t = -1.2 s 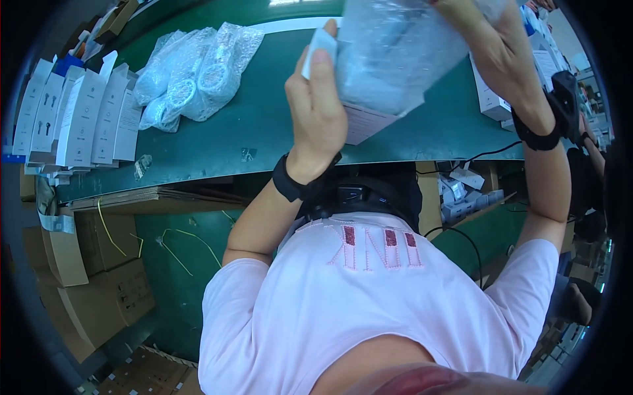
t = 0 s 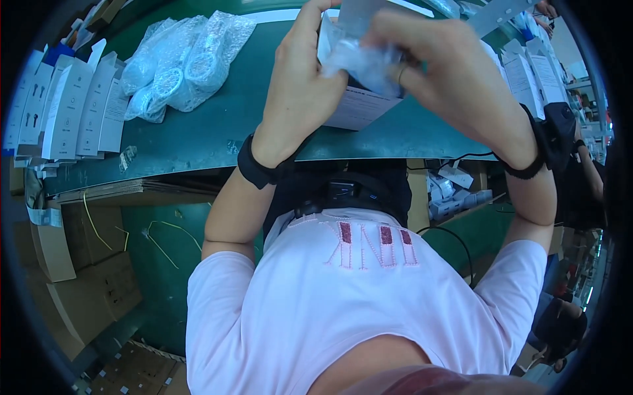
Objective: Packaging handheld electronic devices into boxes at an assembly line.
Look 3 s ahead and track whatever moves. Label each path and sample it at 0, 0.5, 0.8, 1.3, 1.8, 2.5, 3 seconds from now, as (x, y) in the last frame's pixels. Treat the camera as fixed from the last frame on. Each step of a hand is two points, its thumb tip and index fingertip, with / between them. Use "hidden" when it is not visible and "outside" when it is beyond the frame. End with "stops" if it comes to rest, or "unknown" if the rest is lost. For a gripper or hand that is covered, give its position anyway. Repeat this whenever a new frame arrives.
white cardboard product box: (360, 97) (360, 78) (373, 84) (360, 87) (361, 85) (413, 108) (560, 157)
bubble-wrapped handheld fan: (362, 63) (363, 58) (390, 67) hidden hidden hidden hidden
left hand: (364, 62)/outside (346, 61)/(328, 25) (362, 107)/(354, 43) (363, 111)/(339, 38) (357, 107)/(347, 38) (356, 155)/(401, 78) outside
right hand: (392, 59)/(376, 29) (380, 132)/(396, 112) (411, 76)/(399, 13) (391, 98)/(366, 76) (385, 104)/(357, 78) (393, 155)/(432, 62) (571, 158)/(578, 173)

